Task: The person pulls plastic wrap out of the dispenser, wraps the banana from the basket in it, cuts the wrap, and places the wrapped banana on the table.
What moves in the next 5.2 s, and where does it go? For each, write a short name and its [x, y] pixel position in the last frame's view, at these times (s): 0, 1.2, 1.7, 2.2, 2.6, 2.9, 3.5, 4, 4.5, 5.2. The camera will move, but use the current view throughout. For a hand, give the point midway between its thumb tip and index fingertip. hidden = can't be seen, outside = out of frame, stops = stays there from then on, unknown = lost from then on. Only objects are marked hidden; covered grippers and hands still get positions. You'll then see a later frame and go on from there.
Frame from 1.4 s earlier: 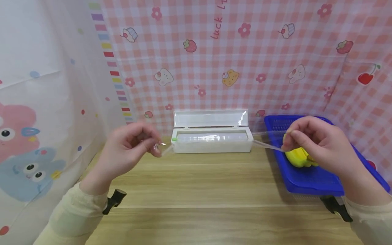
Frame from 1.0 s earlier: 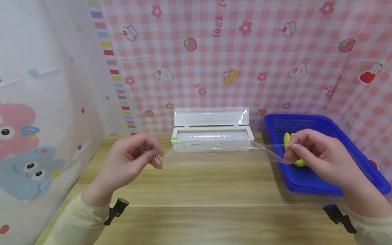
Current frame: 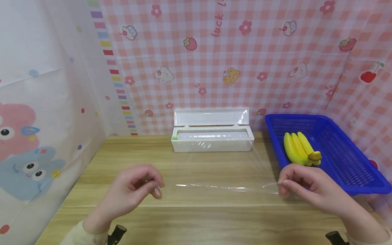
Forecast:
clear plastic wrap sheet: [217, 169] [217, 185] [216, 189] [216, 190] [216, 191] [216, 191] [217, 191] [217, 193] stops
left hand: [161, 182] [167, 208] [171, 215] [173, 219] [175, 221] [175, 223] [175, 226] [176, 229] [177, 229] [179, 197]
right hand: [278, 181] [265, 211] [259, 217] [257, 221] [256, 222] [256, 223] [260, 231] [260, 232] [260, 235] [259, 222]

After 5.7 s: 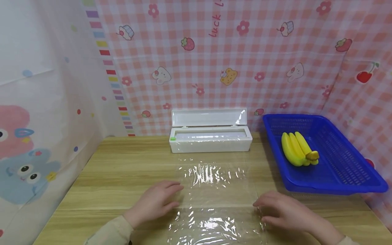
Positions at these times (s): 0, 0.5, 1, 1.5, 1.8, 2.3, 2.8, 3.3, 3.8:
right hand: [254, 209] [254, 204] [256, 200] [256, 194] [258, 189] [267, 173] [279, 162] [294, 155] [302, 149]

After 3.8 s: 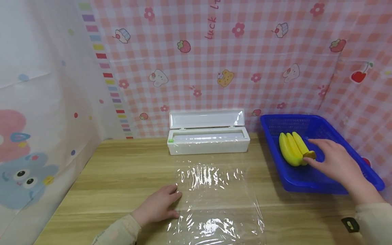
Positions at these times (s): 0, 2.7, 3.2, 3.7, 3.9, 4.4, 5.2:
yellow banana bunch: [295, 150] hidden hidden [301, 149] [301, 144] [296, 135] [275, 131]

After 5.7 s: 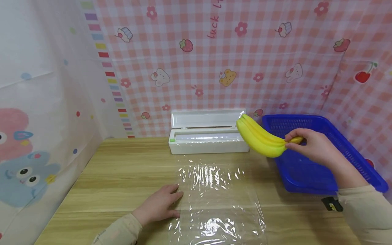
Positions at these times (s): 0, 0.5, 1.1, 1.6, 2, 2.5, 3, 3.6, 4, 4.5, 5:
yellow banana bunch: [260, 138] [243, 148] [225, 165] [216, 176] [212, 180] [209, 182] stops
right hand: [280, 143] [263, 150] [246, 161] [235, 169] [230, 172] [227, 175] [227, 175] [226, 176] [225, 176] [225, 174] [228, 169]

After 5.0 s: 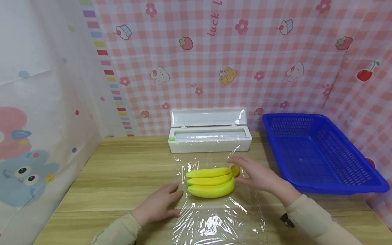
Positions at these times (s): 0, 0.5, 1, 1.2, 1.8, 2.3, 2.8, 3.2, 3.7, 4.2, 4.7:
left hand: [181, 199] [178, 200] [178, 211] [178, 216] [175, 234] [174, 241] outside outside [172, 244] [171, 241] [170, 238]
right hand: [228, 168] [240, 175] [247, 189] [249, 195] [261, 221] [261, 234] [260, 236] [260, 237] [258, 238] [259, 236] [262, 232]

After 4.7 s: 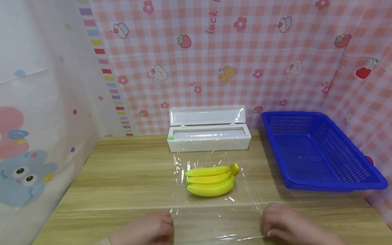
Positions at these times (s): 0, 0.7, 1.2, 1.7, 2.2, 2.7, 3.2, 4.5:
clear plastic wrap sheet: [215, 201] [215, 199] [215, 195] [215, 188] [214, 182] [214, 177] [213, 174] [212, 170]
left hand: [169, 236] [170, 226] [169, 212] [171, 199] [169, 190] [170, 178] [170, 168] [172, 158]
right hand: [261, 230] [265, 216] [267, 203] [266, 192] [262, 180] [258, 170] [256, 164] [248, 152]

